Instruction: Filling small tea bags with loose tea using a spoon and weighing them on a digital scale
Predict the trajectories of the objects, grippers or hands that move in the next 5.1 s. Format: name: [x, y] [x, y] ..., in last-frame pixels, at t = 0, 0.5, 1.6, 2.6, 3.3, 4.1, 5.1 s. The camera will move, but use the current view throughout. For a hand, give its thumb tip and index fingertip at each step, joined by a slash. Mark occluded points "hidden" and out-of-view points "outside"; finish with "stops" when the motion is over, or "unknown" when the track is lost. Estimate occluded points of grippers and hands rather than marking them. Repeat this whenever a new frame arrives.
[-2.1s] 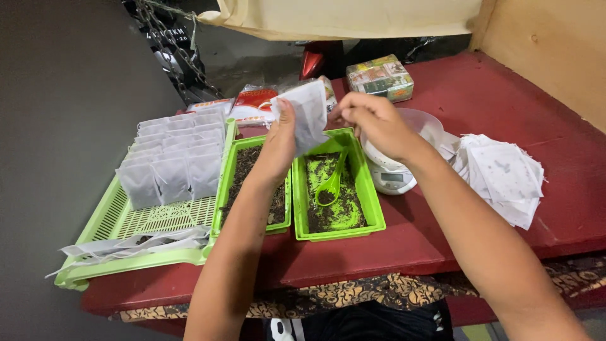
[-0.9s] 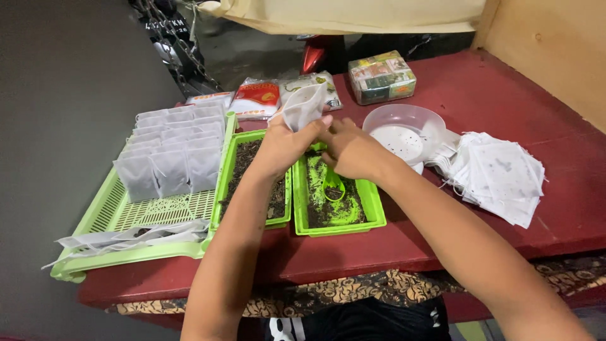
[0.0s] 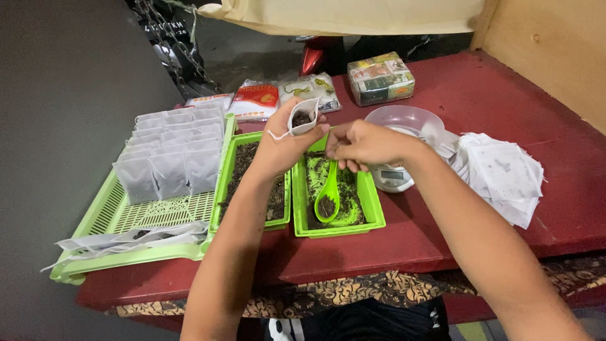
white drawstring tea bag: [303, 117] [309, 122] [328, 151] [293, 110] stops
green plastic spoon: [329, 189] [357, 126] [346, 124] [355, 111] [344, 123] [325, 158] [331, 203]
left hand: [329, 129]/[319, 115] [317, 138]/[309, 128] [344, 167]/[343, 145] [312, 112]/[303, 110] stops
right hand: [329, 154]/[330, 156] [374, 77]/[375, 83] [366, 73]/[372, 86] [379, 69]/[393, 83] [335, 126]/[343, 124] [336, 152]/[340, 150] [331, 208]/[327, 211]

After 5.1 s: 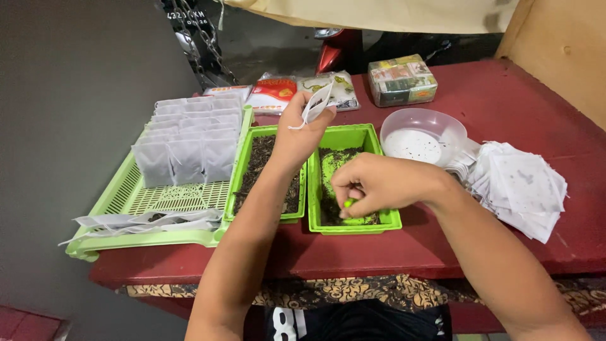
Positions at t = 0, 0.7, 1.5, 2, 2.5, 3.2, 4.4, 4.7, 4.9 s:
green plastic spoon: [350, 203] [347, 165] [352, 183] [343, 174] [334, 165] [346, 194] [355, 165] [365, 175] [367, 198]
right hand: [349, 208]/[344, 211] [343, 169]/[343, 167] [353, 168]/[344, 168] [353, 154]/[343, 155] [350, 155]/[340, 155] [373, 187]/[354, 189] [362, 143]/[358, 149] [354, 156]/[343, 156] [332, 165]/[330, 162]

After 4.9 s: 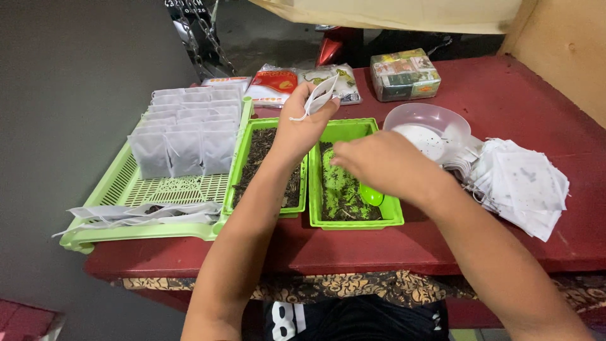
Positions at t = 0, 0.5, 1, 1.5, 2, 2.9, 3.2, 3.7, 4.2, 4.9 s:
white drawstring tea bag: [321, 96] [319, 92] [317, 93] [317, 93] [317, 93] [326, 101] [339, 123] [345, 134] [333, 107] [327, 110]
green plastic spoon: [370, 192] [367, 198] [343, 193] [341, 184] [343, 186] [368, 159] [397, 122] [382, 122] [367, 85] [361, 174]
left hand: [337, 102]/[326, 101] [333, 101]/[324, 100] [333, 101]/[324, 99] [332, 100]/[324, 97] [337, 99]/[327, 96] [336, 105]/[333, 97] [343, 133]/[338, 117] [343, 150]/[341, 122] [354, 113]/[343, 105] [317, 81]/[343, 97]
right hand: [335, 158]/[333, 155] [338, 166]/[347, 167] [324, 155]/[335, 168] [340, 145]/[338, 158] [352, 167]/[347, 174] [377, 117]/[372, 131] [415, 75]/[415, 91] [390, 80]/[397, 96] [390, 89]/[392, 85] [355, 136]/[365, 139]

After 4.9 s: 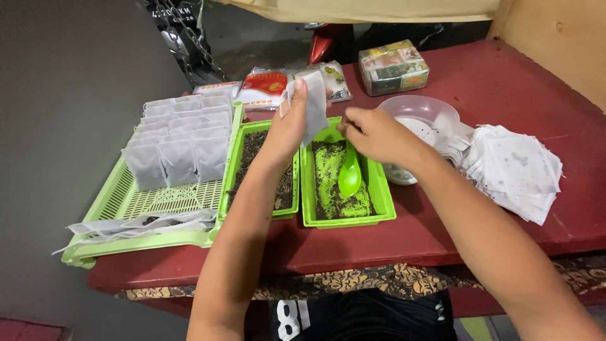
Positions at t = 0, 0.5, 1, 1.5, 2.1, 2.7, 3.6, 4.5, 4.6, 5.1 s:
white drawstring tea bag: [312, 107] [313, 98] [317, 98] [318, 83] [340, 98] [337, 110] [334, 116] [337, 103] [336, 102] [332, 106]
green plastic spoon: [350, 168] [345, 179] stops
left hand: [298, 78]/[328, 92] [283, 69]/[327, 66] [292, 62]/[331, 76] [341, 110]/[330, 106] [351, 112]/[341, 88] [340, 99]/[336, 102] [332, 104]/[331, 105] [353, 123]/[345, 115] [352, 123]/[345, 115] [348, 124]/[338, 111]
right hand: [344, 130]/[354, 133] [342, 119]/[340, 124] [343, 107]/[340, 112] [350, 96]/[349, 99] [355, 88]/[357, 90] [353, 95]/[355, 99] [345, 105]/[344, 100] [353, 91]/[358, 95] [353, 91]/[357, 94] [347, 105]/[349, 101]

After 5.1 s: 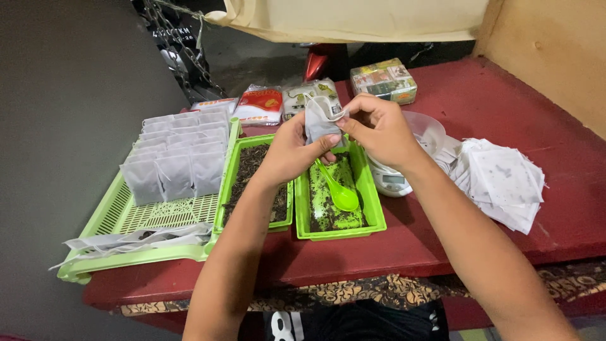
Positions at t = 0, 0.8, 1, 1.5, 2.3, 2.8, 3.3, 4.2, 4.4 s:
white drawstring tea bag: [324, 121] [333, 127] [330, 125] [331, 109] [352, 124] [407, 127] [421, 117] [414, 117] [414, 117]
left hand: [340, 138]/[330, 126] [329, 124]/[324, 123] [327, 119]/[321, 119] [337, 124]/[327, 122] [343, 126]/[336, 121] [390, 118]/[385, 119] [383, 124]/[379, 123] [319, 179]/[315, 187] [324, 175]/[314, 178]
right hand: [338, 120]/[340, 117] [344, 112]/[346, 112] [330, 132]/[328, 126] [330, 134]/[329, 126] [358, 123]/[361, 116] [421, 118]/[419, 118] [406, 113]/[413, 100] [329, 180]/[333, 186] [333, 171]/[333, 178]

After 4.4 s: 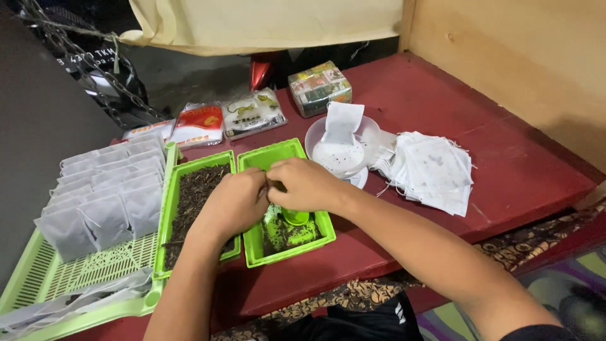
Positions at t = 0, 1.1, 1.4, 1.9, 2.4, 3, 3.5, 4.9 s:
white drawstring tea bag: [342, 124] [342, 124] [342, 124] [341, 124] [338, 111] [180, 128] [72, 188] outside
left hand: [268, 192]/[259, 196] [265, 192]/[263, 196] [266, 176]/[265, 171] [328, 96]/[327, 78] [327, 85]/[332, 83] [175, 107]/[169, 108] [77, 155]/[66, 176] outside
right hand: [272, 188]/[276, 194] [272, 190]/[280, 196] [288, 144]/[292, 149] [351, 101]/[365, 99] [352, 93]/[354, 97] [202, 98]/[205, 100] [94, 148]/[112, 158] [43, 291]/[46, 287]

